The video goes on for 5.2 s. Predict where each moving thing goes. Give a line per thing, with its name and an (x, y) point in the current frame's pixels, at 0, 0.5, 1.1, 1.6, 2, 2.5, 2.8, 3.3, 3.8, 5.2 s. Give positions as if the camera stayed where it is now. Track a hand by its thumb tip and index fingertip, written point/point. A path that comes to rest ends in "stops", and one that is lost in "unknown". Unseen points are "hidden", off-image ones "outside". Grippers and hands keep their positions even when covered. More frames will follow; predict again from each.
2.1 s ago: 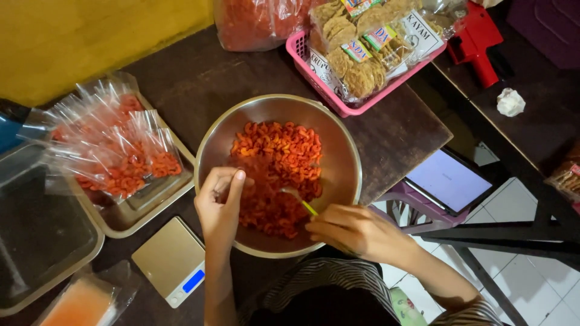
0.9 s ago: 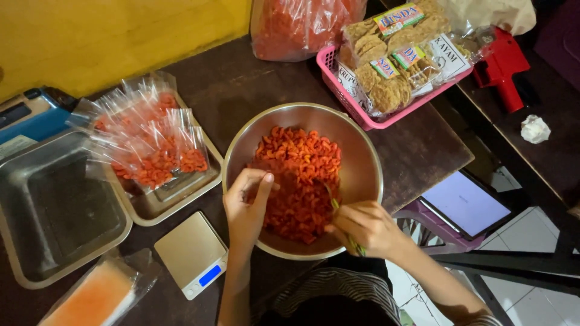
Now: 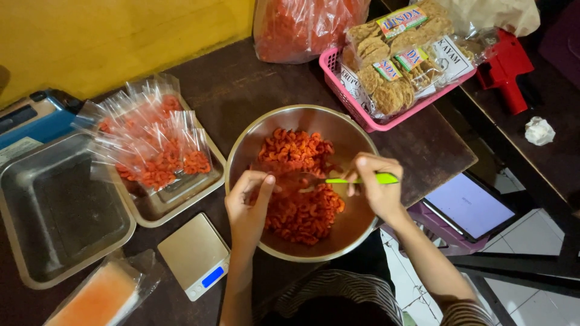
metal spoon with green handle: (343, 181) (351, 224) (392, 187) (395, 207) (354, 214) (363, 202) (369, 200) (362, 194) (399, 181) (373, 195)
small clear plastic bag: (284, 183) (281, 187) (285, 191) (289, 197) (304, 214) (306, 210) (309, 204) (307, 193) (278, 185) (291, 191)
left hand: (272, 176)/(276, 182) (278, 178)/(284, 181) (289, 192)/(286, 193) (297, 198)/(293, 195) (318, 222)/(310, 203) (326, 225)/(308, 187) (322, 214)/(315, 186) (312, 199)/(313, 191) (282, 182)/(282, 176) (295, 193)/(293, 183)
right hand: (356, 160)/(351, 191) (353, 206)/(357, 227) (438, 172)/(427, 179) (472, 242)/(447, 227) (389, 202)/(386, 205) (422, 173)/(403, 189) (425, 177)/(408, 191) (411, 184)/(391, 191) (486, 184)/(439, 180) (403, 168)/(389, 189)

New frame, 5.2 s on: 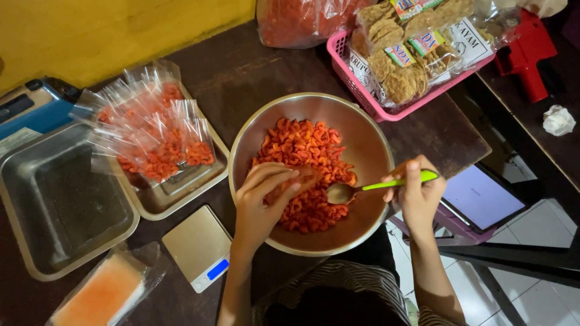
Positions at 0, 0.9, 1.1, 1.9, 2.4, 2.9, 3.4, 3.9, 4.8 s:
metal spoon with green handle: (381, 185) (382, 181) (398, 183) (385, 199) (373, 190) (371, 189) (382, 188) (389, 186) (375, 197)
small clear plastic bag: (295, 181) (298, 183) (299, 183) (298, 180) (296, 181) (291, 176) (274, 181) (271, 180) (293, 183)
left hand: (300, 183)/(298, 173) (302, 185)/(299, 173) (299, 186)/(299, 174) (299, 185)/(299, 172) (297, 184)/(294, 176) (290, 181)/(290, 174) (256, 176)/(259, 165) (258, 178)/(258, 166) (293, 189)/(293, 177)
right hand: (413, 157)/(397, 179) (422, 157)/(411, 174) (451, 162)/(434, 178) (453, 235)/(424, 224) (394, 180)/(386, 194) (399, 165)/(386, 185) (425, 157)/(404, 178) (439, 158)/(418, 177) (451, 253)/(416, 235)

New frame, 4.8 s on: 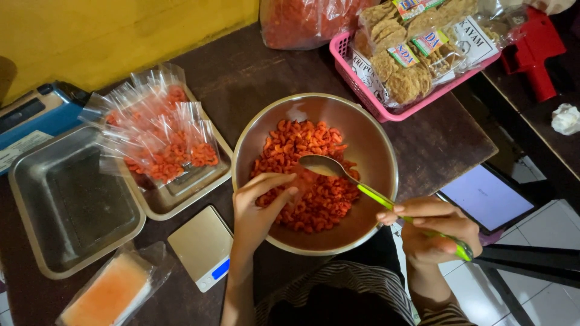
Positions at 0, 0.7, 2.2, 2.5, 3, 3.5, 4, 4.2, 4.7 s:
metal spoon with green handle: (376, 197) (369, 186) (387, 192) (369, 205) (382, 201) (375, 205) (378, 202) (379, 202) (406, 189)
left hand: (294, 189)/(294, 178) (293, 185)/(291, 175) (281, 176)/(284, 167) (273, 174)/(280, 164) (269, 173)/(279, 165) (267, 174)/(276, 168) (266, 173)/(276, 167) (266, 174)/(276, 167) (275, 178)/(284, 172)
right hand: (452, 253)/(418, 235) (393, 163)/(385, 184) (428, 159)/(413, 179) (395, 181)/(387, 200) (425, 165)/(409, 186) (411, 196)/(396, 205) (420, 163)/(402, 185) (423, 161)/(405, 183) (492, 167)/(455, 179)

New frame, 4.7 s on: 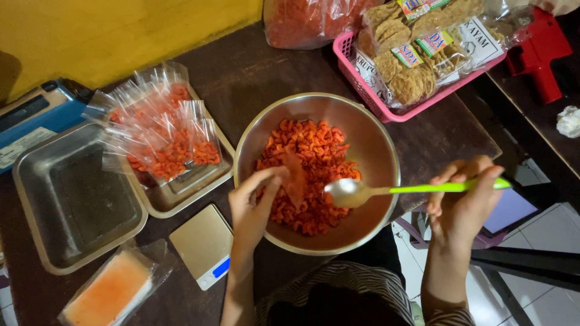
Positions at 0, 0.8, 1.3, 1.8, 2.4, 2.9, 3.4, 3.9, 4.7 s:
metal spoon with green handle: (410, 189) (401, 189) (370, 213) (382, 205) (379, 200) (392, 193) (390, 184) (376, 195) (370, 206)
left hand: (278, 178)/(287, 171) (289, 183)/(291, 175) (287, 178)/(288, 167) (287, 179)/(289, 169) (288, 178)/(290, 166) (280, 176)/(287, 168) (286, 182)/(290, 176) (287, 183)/(291, 177) (259, 177)/(267, 172)
right hand: (496, 168)/(459, 180) (497, 230)/(458, 214) (424, 218)/(394, 214) (438, 215)/(405, 208) (417, 189)/(395, 198) (464, 161)/(430, 178) (490, 203)/(446, 200) (458, 256)/(423, 228) (422, 207)/(389, 203)

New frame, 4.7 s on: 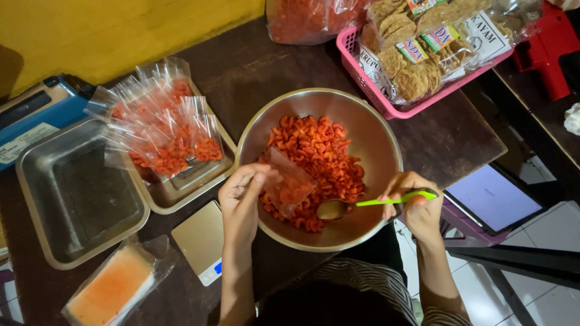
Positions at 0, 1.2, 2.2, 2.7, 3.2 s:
metal spoon with green handle: (373, 203) (376, 216) (408, 198) (426, 185) (385, 191)
small clear plastic bag: (288, 181) (293, 179) (292, 183) (297, 181) (302, 180)
left hand: (261, 173)/(269, 168) (272, 172)/(281, 166) (269, 176)/(277, 170) (278, 177)/(290, 174) (291, 182)/(297, 174)
right hand: (426, 204)/(393, 200) (418, 255)/(395, 236) (504, 180)/(448, 187) (545, 206)/(479, 197) (479, 245)/(438, 226)

